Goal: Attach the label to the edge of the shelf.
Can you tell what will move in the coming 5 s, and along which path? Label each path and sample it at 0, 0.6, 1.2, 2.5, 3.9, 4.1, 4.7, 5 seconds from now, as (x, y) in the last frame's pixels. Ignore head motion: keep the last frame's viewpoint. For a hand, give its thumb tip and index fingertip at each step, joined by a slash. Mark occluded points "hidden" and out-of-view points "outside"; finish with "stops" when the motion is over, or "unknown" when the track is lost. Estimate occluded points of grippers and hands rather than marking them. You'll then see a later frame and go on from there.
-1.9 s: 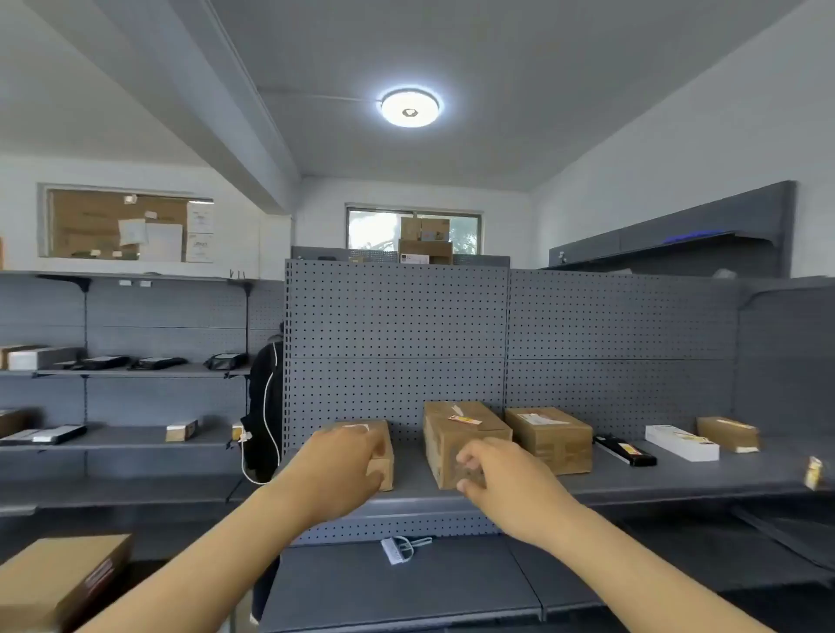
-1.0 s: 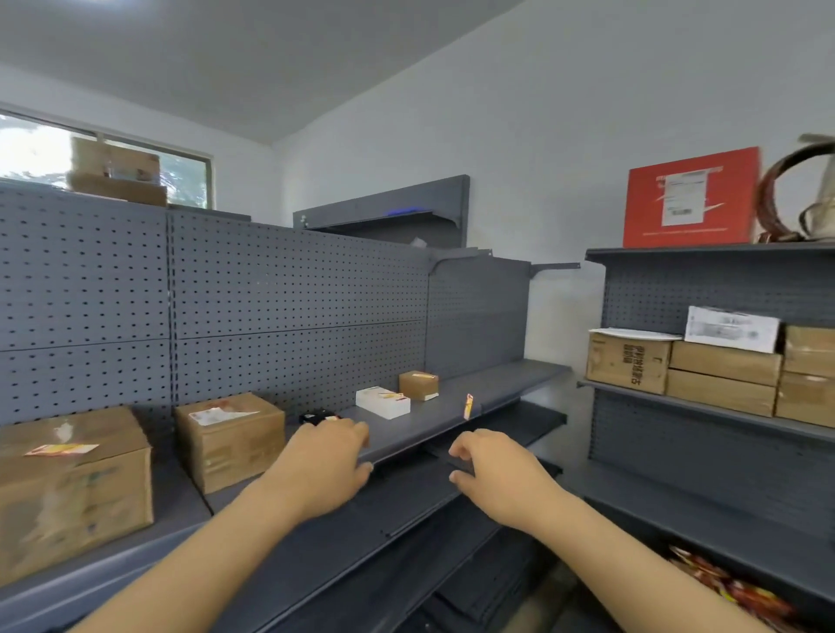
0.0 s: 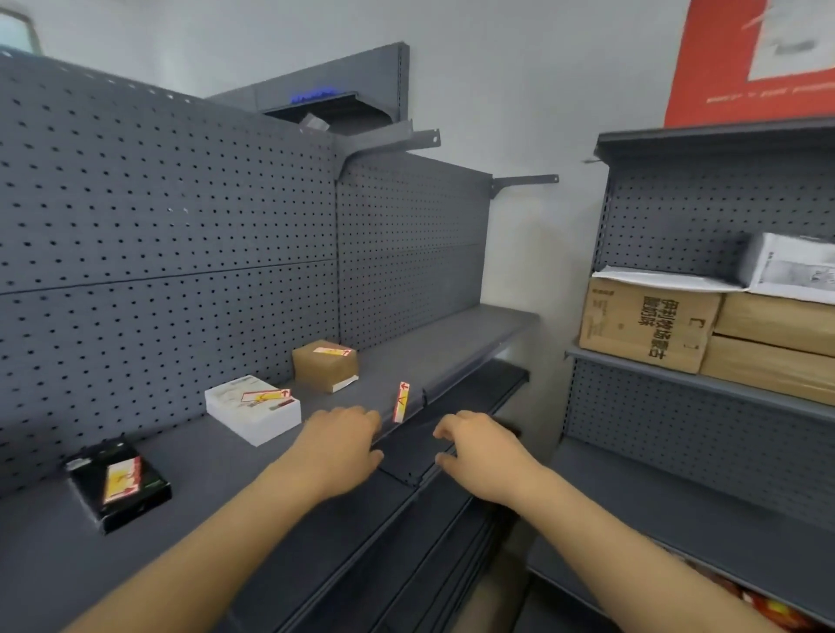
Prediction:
left hand: (387, 442)/(376, 424) (395, 396)/(387, 390) (384, 381)/(376, 372) unknown
right hand: (436, 449)/(436, 423) (423, 394)/(416, 385) (403, 384)/(394, 391) unknown

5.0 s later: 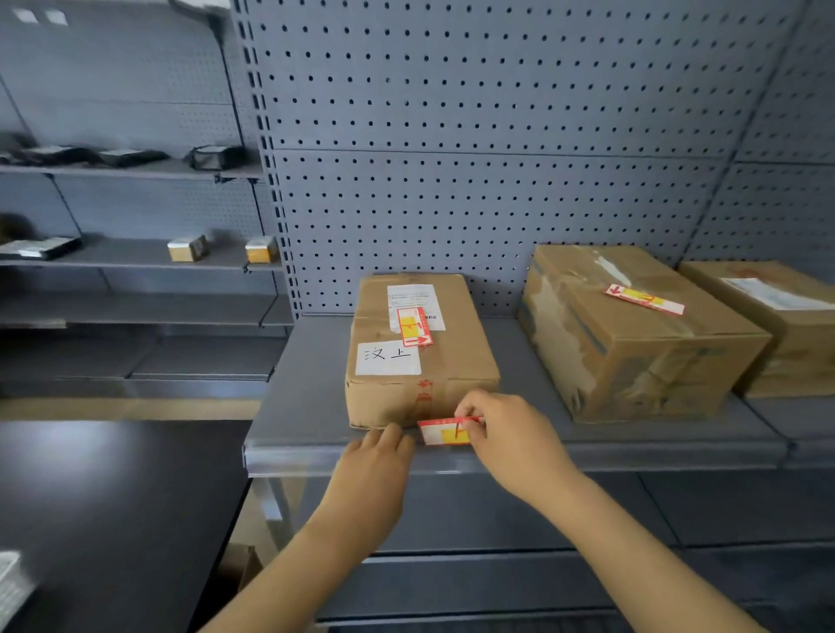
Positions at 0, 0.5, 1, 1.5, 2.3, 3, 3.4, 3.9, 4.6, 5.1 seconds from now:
red and yellow label marked A: (449, 431) (434, 445) (427, 450) (407, 445) stops
left hand: (393, 464)/(415, 430) (390, 460)/(411, 442) (399, 453)/(415, 442) (530, 441)/(528, 421) outside outside outside outside outside outside
right hand: (466, 416)/(456, 416) (444, 427)/(433, 429) (435, 430)/(421, 413) (582, 458)/(568, 439) outside outside outside outside outside outside

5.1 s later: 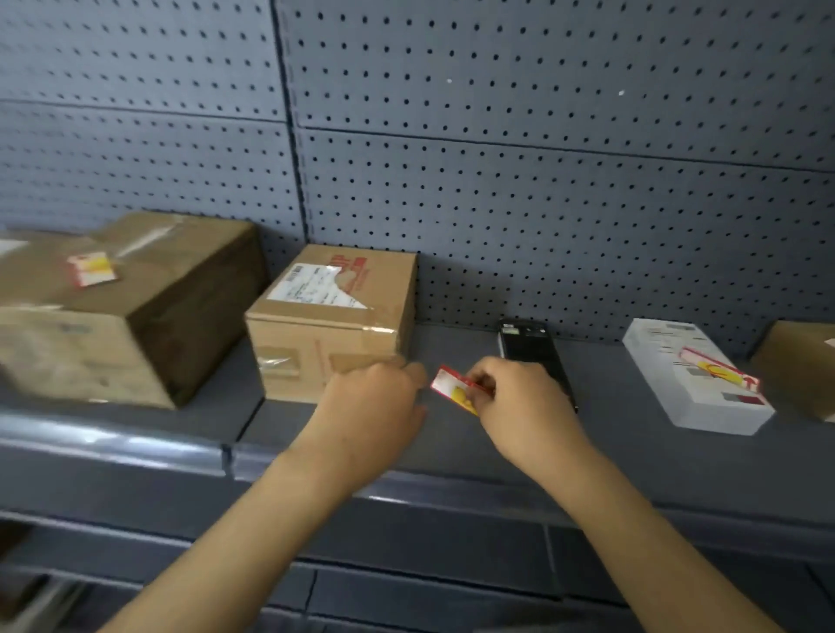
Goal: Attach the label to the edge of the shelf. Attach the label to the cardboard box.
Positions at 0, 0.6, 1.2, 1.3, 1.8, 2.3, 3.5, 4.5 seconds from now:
red and yellow label marked B: (457, 390) (18, 452) (39, 414) (47, 411) (57, 395) (51, 420) hidden hidden
left hand: (429, 391)/(428, 369) outside outside/(27, 406) (19, 432)/(50, 405) (35, 439)/(62, 422) (19, 442)/(60, 416) (397, 549)/(409, 503) (768, 437)/(770, 412)
right hand: (468, 386)/(461, 381) (47, 436)/(28, 439) (59, 400)/(55, 405) (69, 397)/(61, 401) (78, 390)/(71, 389) (53, 404)/(61, 406) (425, 583)/(452, 546) (825, 496)/(824, 478)

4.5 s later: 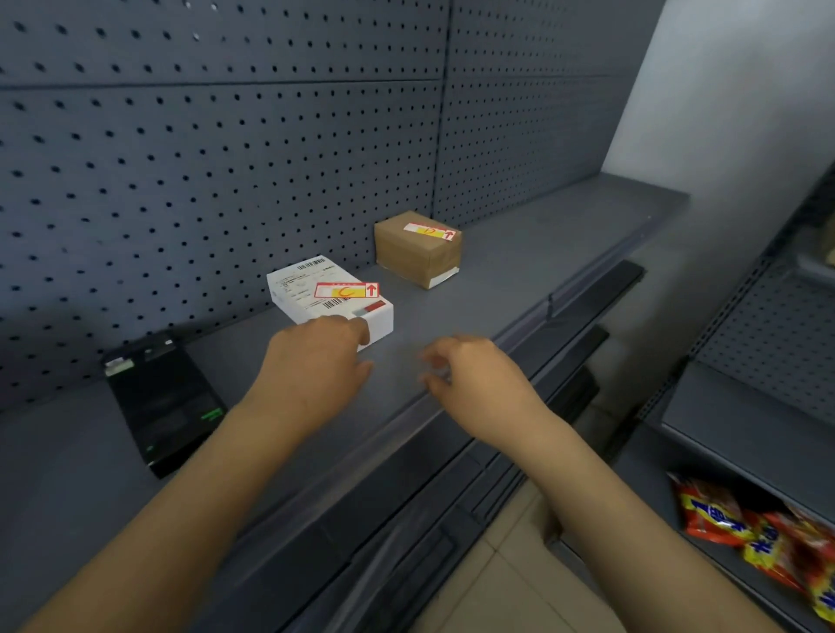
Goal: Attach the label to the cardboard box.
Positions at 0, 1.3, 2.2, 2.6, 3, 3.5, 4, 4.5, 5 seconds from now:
red and yellow label marked C: (347, 290) (329, 272) (127, 476) outside outside outside outside outside outside
left hand: (374, 349)/(369, 324) (299, 283)/(295, 273) (68, 503)/(69, 475) outside outside outside outside outside outside
right hand: (423, 370)/(421, 353) (339, 266)/(333, 261) (147, 464)/(132, 459) outside outside outside outside outside outside

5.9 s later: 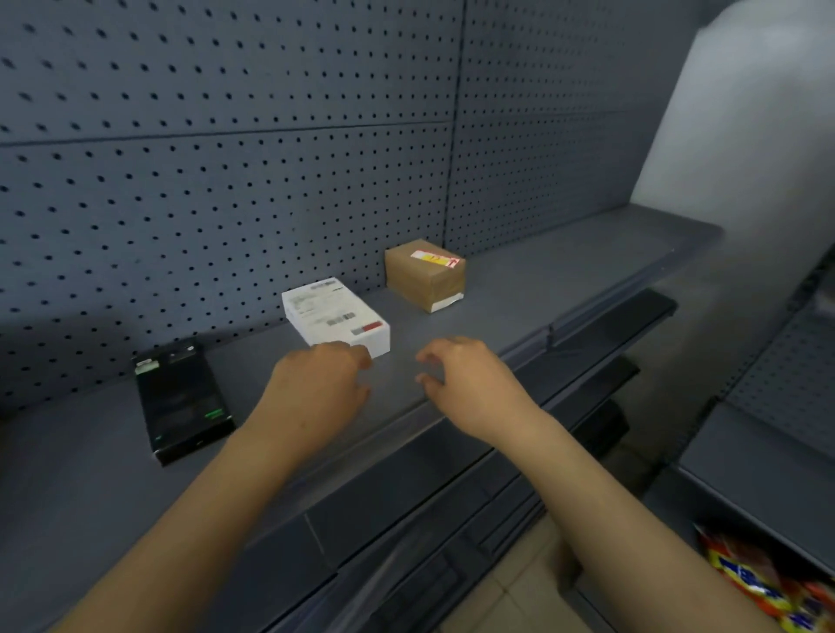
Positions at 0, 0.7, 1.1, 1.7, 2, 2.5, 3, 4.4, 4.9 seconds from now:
red and yellow label marked D: (436, 258) (436, 258) (426, 263) (435, 250) (425, 262) (361, 338) (295, 457) (228, 483) (229, 497)
left hand: (369, 377)/(372, 351) (406, 268)/(402, 259) (407, 248)/(405, 245) (422, 250)/(418, 245) (411, 258)/(408, 255) (342, 332)/(335, 315) (213, 502)/(213, 472) (191, 549)/(224, 512) (198, 551)/(229, 521)
right hand: (419, 370)/(418, 353) (447, 265)/(444, 264) (431, 255)/(441, 242) (449, 238)/(444, 240) (439, 248)/(435, 249) (376, 325)/(368, 324) (309, 450)/(300, 455) (235, 487)/(229, 484) (232, 502)/(225, 502)

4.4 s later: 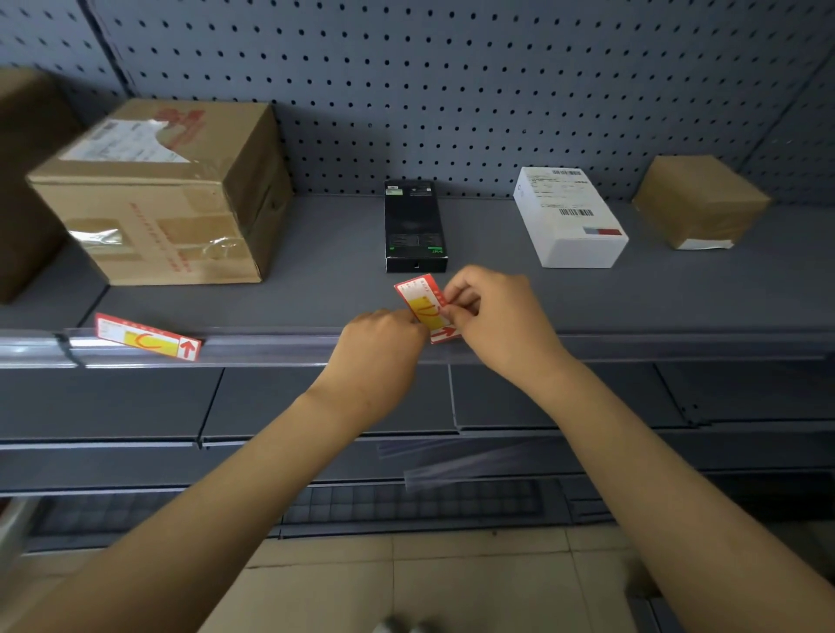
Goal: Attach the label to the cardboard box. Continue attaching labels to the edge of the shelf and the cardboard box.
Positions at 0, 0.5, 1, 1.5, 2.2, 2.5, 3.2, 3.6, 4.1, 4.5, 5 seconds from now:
red and yellow label marked D: (428, 308) (423, 320) (419, 341) (413, 344) (400, 340) (400, 340) (400, 340) (400, 340) (400, 340) (400, 340) hidden
red and yellow arrow label: hidden hidden hidden hidden outside outside outside outside outside outside (83, 304)
left hand: (400, 335)/(426, 324) (403, 340)/(426, 333) (398, 340)/(423, 332) (380, 332)/(400, 325) (103, 361)/(126, 334) outside outside outside outside outside outside
right hand: (446, 308)/(444, 302) (440, 317)/(436, 314) (429, 328)/(413, 328) (433, 324)/(415, 309) (184, 345)/(171, 336) outside outside outside outside outside outside

